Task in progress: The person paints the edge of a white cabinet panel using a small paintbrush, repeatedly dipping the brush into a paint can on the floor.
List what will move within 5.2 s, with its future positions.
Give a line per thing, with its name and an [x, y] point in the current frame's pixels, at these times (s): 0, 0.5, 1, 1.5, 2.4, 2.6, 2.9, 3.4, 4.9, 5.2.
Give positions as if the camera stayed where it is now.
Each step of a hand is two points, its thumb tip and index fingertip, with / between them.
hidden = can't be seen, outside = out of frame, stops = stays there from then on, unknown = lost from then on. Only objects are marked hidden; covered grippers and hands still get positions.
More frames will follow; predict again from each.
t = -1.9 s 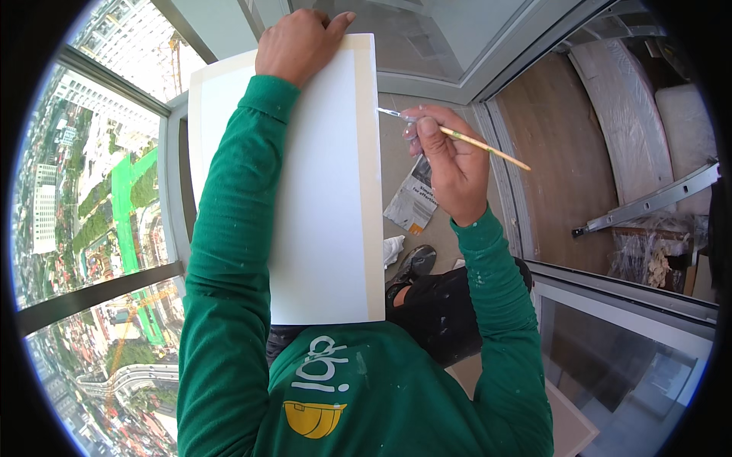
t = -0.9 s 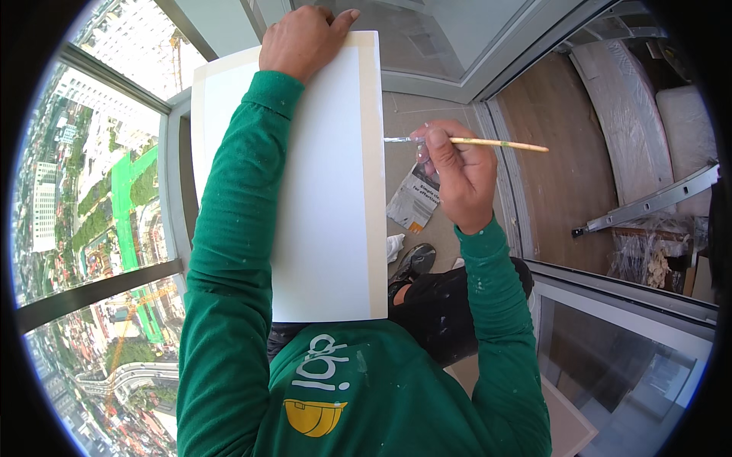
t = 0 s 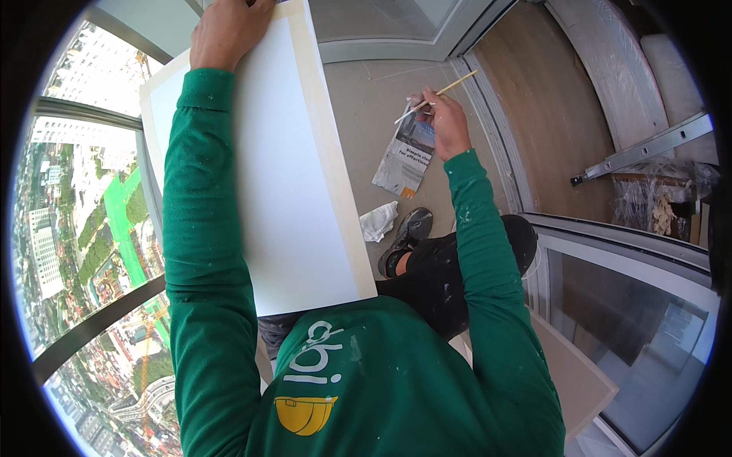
white cabinet panel with taped edges: [257, 160] [243, 163] [240, 163] [272, 152] [275, 159] [276, 157] [242, 176] [213, 177] [210, 182] [219, 181]
small wooden paintbrush: [436, 96] [375, 207] [394, 139] [423, 37] [600, 123] [572, 208] [529, 273] [513, 256] [513, 281] [510, 290]
crumpled white rag: [379, 221] [379, 221] [349, 127] [317, 32] outside outside outside [214, 1] [214, 3] [224, 3]
left hand: outside/[250, 14] outside/[228, 24] [238, 8]/[231, 36] outside/[263, 1] outside outside outside outside [207, 3]/outside [211, 4]/outside
right hand: [423, 95]/[412, 100] [382, 208]/[378, 206] [370, 218]/[370, 212] [399, 36]/[406, 32] [609, 101]/[581, 81] [584, 192]/[560, 191] [538, 258]/[521, 264] [510, 248]/[509, 247] [508, 276]/[507, 274] [506, 285]/[508, 281]

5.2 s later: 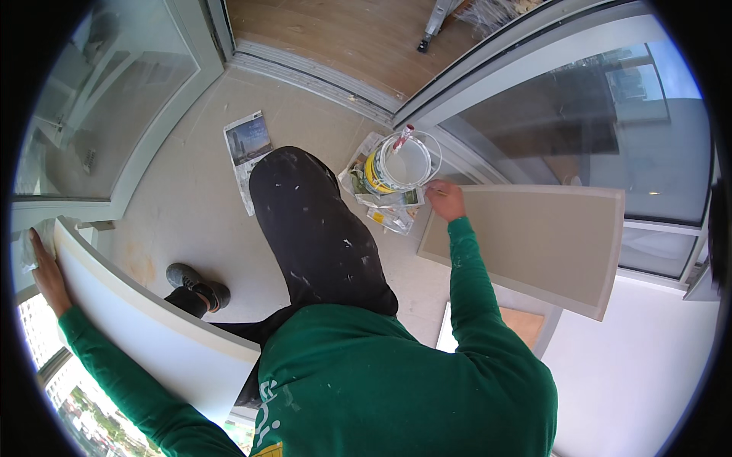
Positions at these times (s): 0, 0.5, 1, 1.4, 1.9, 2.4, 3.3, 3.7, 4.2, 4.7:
small wooden paintbrush: [435, 190] [431, 186] [426, 186] [417, 99] [107, 240] [144, 265] [163, 277] [161, 278] [156, 272] [168, 276]
crumpled white rag: [37, 244] [34, 259] [32, 273] [35, 264] [46, 256] [57, 240] hidden hidden hidden hidden
left hand: [37, 241]/[33, 233] [39, 256]/[34, 246] [30, 260]/[31, 255] [30, 250]/[43, 257] [34, 253]/[53, 270] [33, 243]/[51, 263] [31, 239]/[51, 261] [29, 239]/[47, 255] stops
right hand: [426, 190]/[426, 184] [424, 188]/[425, 182] [426, 187]/[427, 183] [418, 102]/[414, 92] [113, 246]/[101, 241] [147, 281]/[138, 280] [167, 293]/[154, 294] [164, 291]/[152, 292] [156, 285]/[147, 286] [172, 294]/[161, 294]

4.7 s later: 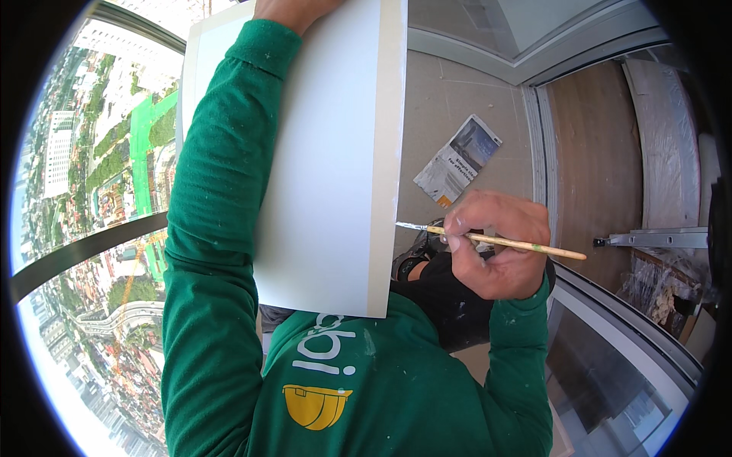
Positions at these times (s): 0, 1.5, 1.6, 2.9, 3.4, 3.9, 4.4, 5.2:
small wooden paintbrush: [492, 239] [495, 216] [494, 214] [505, 225] [509, 221] [502, 204] [495, 229] [500, 214]
right hand: [456, 234]/[460, 227] [462, 207]/[467, 198] [463, 204]/[469, 195] [468, 212]/[475, 204] [474, 208]/[482, 202] [472, 188]/[479, 182] [462, 209]/[469, 204] [470, 196]/[477, 190]

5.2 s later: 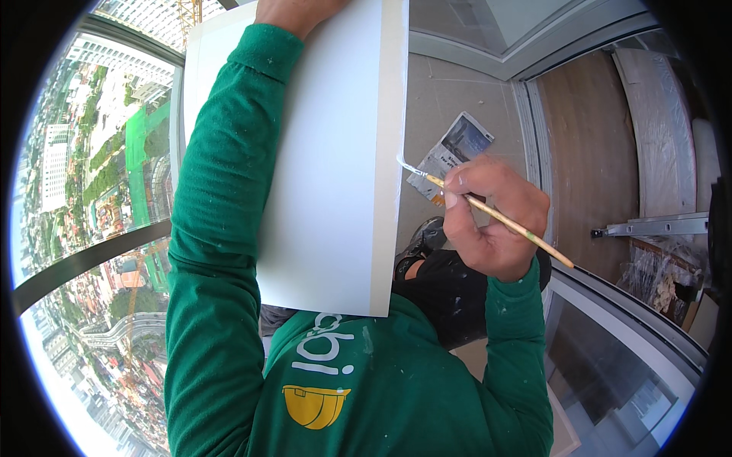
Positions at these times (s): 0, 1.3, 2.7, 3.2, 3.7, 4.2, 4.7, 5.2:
white cabinet panel with taped edges: [300, 154] [301, 151] [300, 151] [294, 139] stops
small wooden paintbrush: [487, 209] [490, 190] [494, 208] [502, 164] [500, 170] [496, 164] [488, 179] [489, 183]
right hand: [456, 193]/[462, 186] [459, 171]/[465, 166] [456, 191]/[462, 186] [465, 146]/[472, 142] [465, 165]/[465, 162] [457, 150]/[465, 144] [452, 157]/[466, 156] [456, 169]/[463, 164]

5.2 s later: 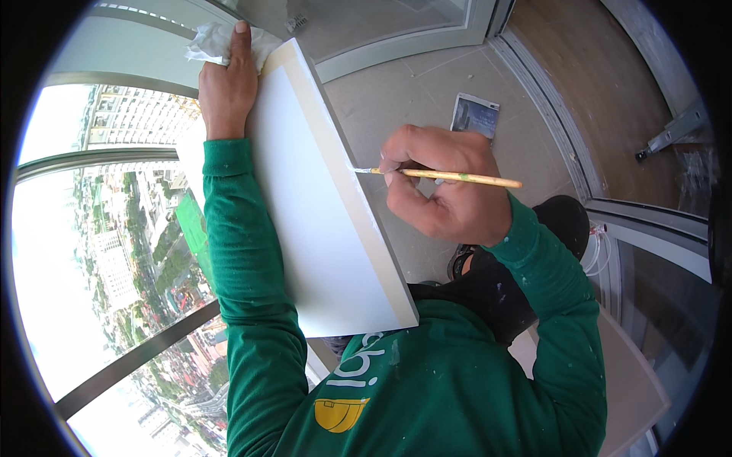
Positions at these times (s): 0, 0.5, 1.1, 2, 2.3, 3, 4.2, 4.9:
white cabinet panel with taped edges: [295, 200] [297, 200] [299, 197] [287, 210] [264, 208] [248, 219] [309, 203] [297, 216]
small wooden paintbrush: [437, 175] [441, 199] [440, 222] [642, 249] [606, 266] [566, 237] hidden hidden
crumpled white rag: [224, 43] [225, 43] [230, 40] [210, 58] [199, 60] [190, 79] [195, 72] [179, 94]
left hand: [242, 23]/[240, 38] [244, 23]/[240, 43] [245, 23]/[240, 37] [219, 51]/[216, 43] [215, 51]/[207, 47] [191, 65]/[195, 67] [214, 57]/[231, 87] [192, 80]/[211, 108]
right hand: [398, 177]/[399, 171] [402, 203]/[412, 199] [414, 228]/[410, 224] [639, 243]/[642, 237] [602, 256]/[600, 255] [565, 234]/[562, 234] [581, 246]/[585, 242] [588, 253]/[584, 251]

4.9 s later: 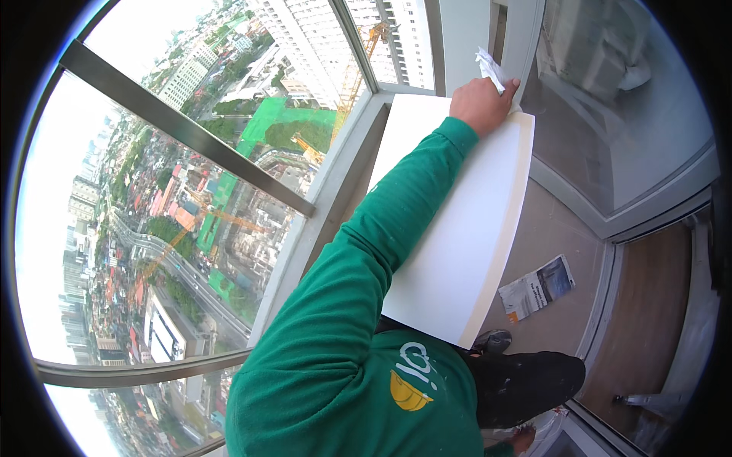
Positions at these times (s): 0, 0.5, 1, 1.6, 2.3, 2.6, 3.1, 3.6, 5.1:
white cabinet panel with taped edges: [454, 217] [389, 188] [390, 184] [355, 174] [361, 171] [392, 204] [444, 214] [452, 213] [447, 201]
small wooden paintbrush: hidden [522, 450] [527, 449] [536, 406] [529, 415] [528, 433] [515, 439] [616, 409] [558, 294]
crumpled white rag: [492, 71] [454, 61] [460, 55] [424, 42] [435, 49] [461, 60] [497, 77] [532, 107] hidden
left hand: [515, 82]/[488, 101] [454, 63]/[458, 61] [464, 62]/[464, 61] [432, 52]/[434, 42] [440, 51]/[439, 40] [475, 62]/[458, 58] [523, 83]/[491, 91] [537, 87]/[506, 97] [538, 76]/[502, 81]
right hand: [535, 427]/[532, 424] [526, 450]/[528, 446] [529, 452]/[531, 449] [538, 401]/[532, 401] [534, 408]/[530, 407] [528, 426]/[529, 426] [523, 438]/[522, 436] [615, 414]/[619, 408] [541, 280]/[548, 275]

